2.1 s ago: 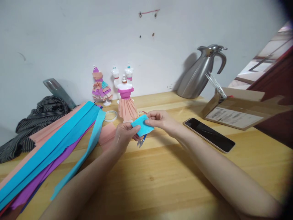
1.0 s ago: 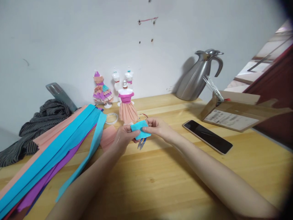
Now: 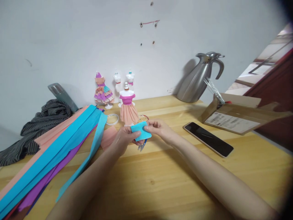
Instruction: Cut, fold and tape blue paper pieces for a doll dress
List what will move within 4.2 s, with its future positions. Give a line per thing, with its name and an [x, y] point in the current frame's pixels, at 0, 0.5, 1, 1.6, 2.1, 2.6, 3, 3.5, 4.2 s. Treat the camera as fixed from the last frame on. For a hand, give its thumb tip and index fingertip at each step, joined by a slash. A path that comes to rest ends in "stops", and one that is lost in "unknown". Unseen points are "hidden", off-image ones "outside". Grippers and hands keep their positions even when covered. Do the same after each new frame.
left hand: [143, 133]/[143, 137] [141, 128]/[143, 135] [141, 128]/[142, 136] [143, 130]/[140, 136] [135, 124]/[146, 143] [142, 129]/[142, 137] [142, 128]/[142, 135] [141, 129]/[142, 136] [141, 128]/[141, 133]
right hand: [143, 128]/[147, 132] [145, 125]/[148, 132] [145, 125]/[149, 130] [145, 127]/[148, 130] [153, 133]/[147, 133] [151, 120]/[145, 118] [143, 128]/[147, 130] [143, 127]/[149, 128] [142, 129]/[146, 130]

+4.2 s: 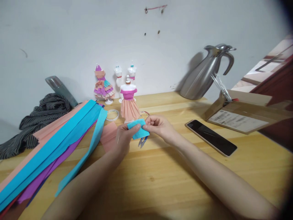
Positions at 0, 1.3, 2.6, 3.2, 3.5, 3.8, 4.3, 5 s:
blue-handled thread snips: [143, 141] [154, 122] [153, 125] [154, 125] [151, 126] [156, 128] stops
left hand: [142, 124]/[142, 130] [148, 131]/[145, 135] [146, 127]/[146, 130] [149, 130]/[147, 131] [148, 130]/[147, 130] [150, 132]/[148, 131] [148, 133]/[148, 130] [148, 132]/[148, 130]
right hand: [143, 126]/[147, 127] [146, 130]/[152, 130] [147, 129]/[155, 131] [147, 130]/[152, 134] [151, 131]/[151, 135] [153, 131]/[153, 132] [153, 131]/[155, 133] [153, 132]/[156, 134]

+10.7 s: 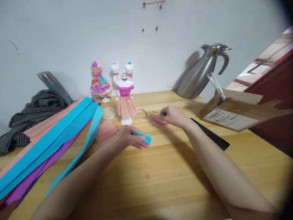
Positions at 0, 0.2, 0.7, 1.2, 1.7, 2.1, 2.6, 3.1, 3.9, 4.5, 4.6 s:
small folded blue paper piece: [144, 137] [141, 130] [135, 124] [139, 125] [137, 123] [137, 126] [136, 126] [134, 123] [136, 131] [134, 132] [131, 129]
blue-handled thread snips: [161, 114] [163, 108] [148, 120] [153, 114] [153, 111] [147, 117] [146, 117] [147, 117] [148, 128] stops
left hand: [150, 138]/[148, 139] [147, 130]/[145, 131] [143, 125]/[140, 123] [140, 126]/[132, 132] [136, 123]/[125, 131] [137, 127]/[132, 131] [140, 128]/[136, 132] [140, 126]/[140, 126] [140, 133]/[139, 136] [137, 133]/[136, 134] [135, 130]/[133, 132]
right hand: [155, 116]/[162, 120] [152, 115]/[153, 118] [139, 127]/[148, 129] [142, 123]/[151, 124] [144, 118]/[149, 121] [139, 126]/[149, 126] [139, 126]/[148, 127] [137, 124]/[146, 126] [140, 130]/[146, 134] [147, 129]/[144, 132] [150, 126]/[144, 129]

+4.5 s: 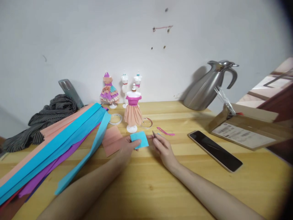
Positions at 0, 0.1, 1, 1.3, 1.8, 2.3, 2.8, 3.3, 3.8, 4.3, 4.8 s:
small folded blue paper piece: [140, 140] [137, 137] [145, 145] [143, 143] [143, 145] [146, 148] [139, 139] [135, 136] [140, 140] [145, 147] [146, 147]
blue-handled thread snips: [155, 137] [156, 137] [155, 141] [155, 143] [156, 143] [158, 142] [154, 140] [149, 153] [154, 143] [154, 142] [158, 141]
left hand: [143, 141]/[141, 142] [141, 138]/[139, 140] [148, 148]/[148, 147] [146, 144]/[145, 145] [147, 145]/[145, 148] [151, 151]/[146, 153] [143, 139]/[142, 142] [140, 136]/[139, 139] [144, 139]/[144, 139] [150, 148]/[150, 150] [149, 149]/[149, 153]
right hand: [153, 139]/[150, 141] [156, 136]/[150, 138] [148, 146]/[153, 147] [147, 146]/[152, 149] [147, 147]/[154, 150] [151, 147]/[158, 150] [153, 138]/[149, 143] [147, 145]/[143, 153] [152, 140]/[148, 143] [146, 149]/[147, 146] [147, 147]/[155, 150]

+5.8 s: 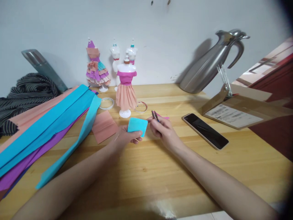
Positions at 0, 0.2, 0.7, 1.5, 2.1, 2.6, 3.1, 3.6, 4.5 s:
small folded blue paper piece: [138, 127] [131, 119] [127, 116] [138, 126] [141, 134] [140, 137] [143, 130] [140, 128] [138, 127]
blue-handled thread snips: [155, 117] [152, 126] [144, 137] [155, 121] [150, 127] [150, 128] [154, 120] [153, 120] [154, 123]
left hand: [144, 132]/[142, 133] [139, 124]/[137, 125] [136, 120]/[134, 125] [144, 133]/[142, 134] [142, 143]/[139, 146] [140, 145]/[138, 145] [145, 131]/[141, 136] [146, 132]/[143, 133] [145, 130]/[143, 130]
right hand: [150, 121]/[148, 125] [152, 122]/[145, 128] [143, 132]/[136, 138] [145, 128]/[142, 122] [142, 140]/[139, 134] [141, 139]/[145, 138] [144, 131]/[149, 129] [143, 128]/[149, 128] [142, 127]/[147, 129]

